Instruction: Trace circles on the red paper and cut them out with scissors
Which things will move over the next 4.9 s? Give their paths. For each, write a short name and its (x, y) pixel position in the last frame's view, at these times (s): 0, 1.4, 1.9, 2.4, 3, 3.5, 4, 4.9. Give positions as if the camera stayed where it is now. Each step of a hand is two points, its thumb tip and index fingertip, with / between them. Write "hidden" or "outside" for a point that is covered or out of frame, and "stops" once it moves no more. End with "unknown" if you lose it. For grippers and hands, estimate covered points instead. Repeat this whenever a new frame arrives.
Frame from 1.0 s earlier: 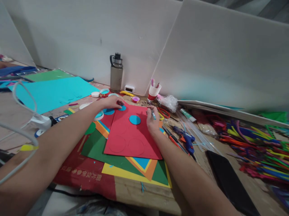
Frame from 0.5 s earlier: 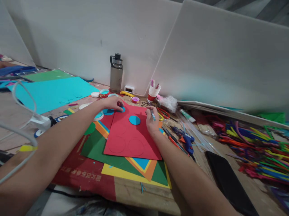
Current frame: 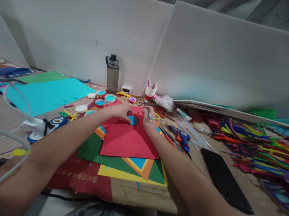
larger blue paper circle: (132, 120) (130, 110) stops
light blue pen: (149, 115) (149, 114) (150, 114) (150, 114) (150, 114) (150, 115) (137, 119) (137, 118)
left hand: (132, 123)/(130, 117) (129, 112)/(130, 109) (130, 113)/(131, 111) (129, 113)/(130, 110) (129, 112)/(130, 111) (129, 109)/(129, 111) (127, 107)/(130, 108) (121, 111)/(120, 110)
right hand: (145, 109)/(144, 108) (146, 108)/(144, 108) (146, 108)/(144, 108) (146, 108)/(144, 108) (146, 108)/(144, 108) (146, 108)/(144, 108) (132, 114)/(130, 112) (132, 114)/(130, 113)

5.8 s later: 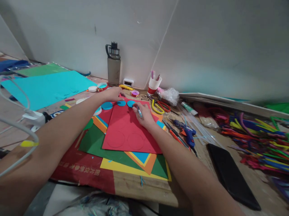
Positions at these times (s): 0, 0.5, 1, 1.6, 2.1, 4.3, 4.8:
light blue pen: (140, 112) (144, 109) (156, 98) (147, 99) (146, 100) (144, 106) (150, 101)
left hand: (124, 100)/(126, 98) (125, 104)/(133, 106) stops
right hand: (133, 108)/(132, 106) (138, 103)/(136, 103) (146, 94)/(145, 98) (138, 98)/(138, 101) (138, 99)/(139, 103) (135, 104)/(136, 108) (140, 101)/(141, 104)

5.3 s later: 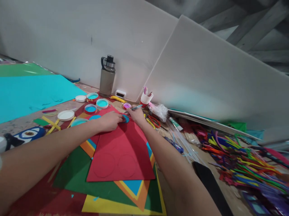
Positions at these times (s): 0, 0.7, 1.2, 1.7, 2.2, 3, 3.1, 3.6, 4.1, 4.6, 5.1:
light blue pen: (137, 107) (132, 105) (136, 108) (139, 111) (141, 110) (138, 113) (138, 113) (138, 110) (133, 108) (128, 105) (129, 105)
left hand: (117, 124)/(125, 124) (117, 124)/(124, 123) (115, 122)/(125, 121) (115, 122)/(125, 121) (118, 123)/(124, 122) (122, 126)/(124, 125) (123, 126)/(125, 126) (135, 136)/(129, 127) (139, 141)/(129, 127) stops
right hand: (127, 108)/(128, 111) (123, 108)/(124, 110) (128, 110)/(129, 112) (132, 113)/(132, 115) (132, 111)/(133, 114) (129, 113)/(129, 115) (129, 113)/(129, 116) (127, 110)/(129, 113) unknown

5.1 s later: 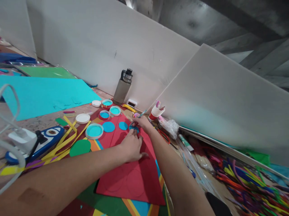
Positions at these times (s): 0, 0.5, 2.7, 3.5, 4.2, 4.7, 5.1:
light blue pen: (141, 115) (143, 115) (147, 133) (139, 130) (149, 135) (153, 133) (158, 133)
left hand: (149, 155)/(139, 137) (149, 154)/(139, 138) (133, 124)/(135, 127) (133, 122)/(133, 124) (133, 127)/(135, 129) (133, 126)/(135, 128) unknown
right hand: (133, 119)/(133, 121) (134, 118)/(135, 119) (138, 129)/(137, 131) (132, 127)/(131, 125) (139, 132)/(139, 135) (143, 131)/(143, 134) (147, 130)/(147, 133)

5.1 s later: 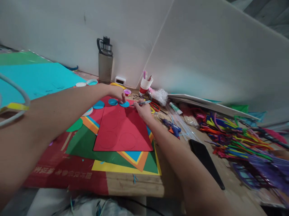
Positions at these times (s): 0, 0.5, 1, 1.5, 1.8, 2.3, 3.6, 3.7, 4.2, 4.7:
larger blue paper circle: (124, 104) (124, 104) (124, 104) (124, 104) (123, 103) (123, 102) (129, 134) stops
light blue pen: (144, 103) (144, 104) (138, 103) (137, 104) (146, 108) stops

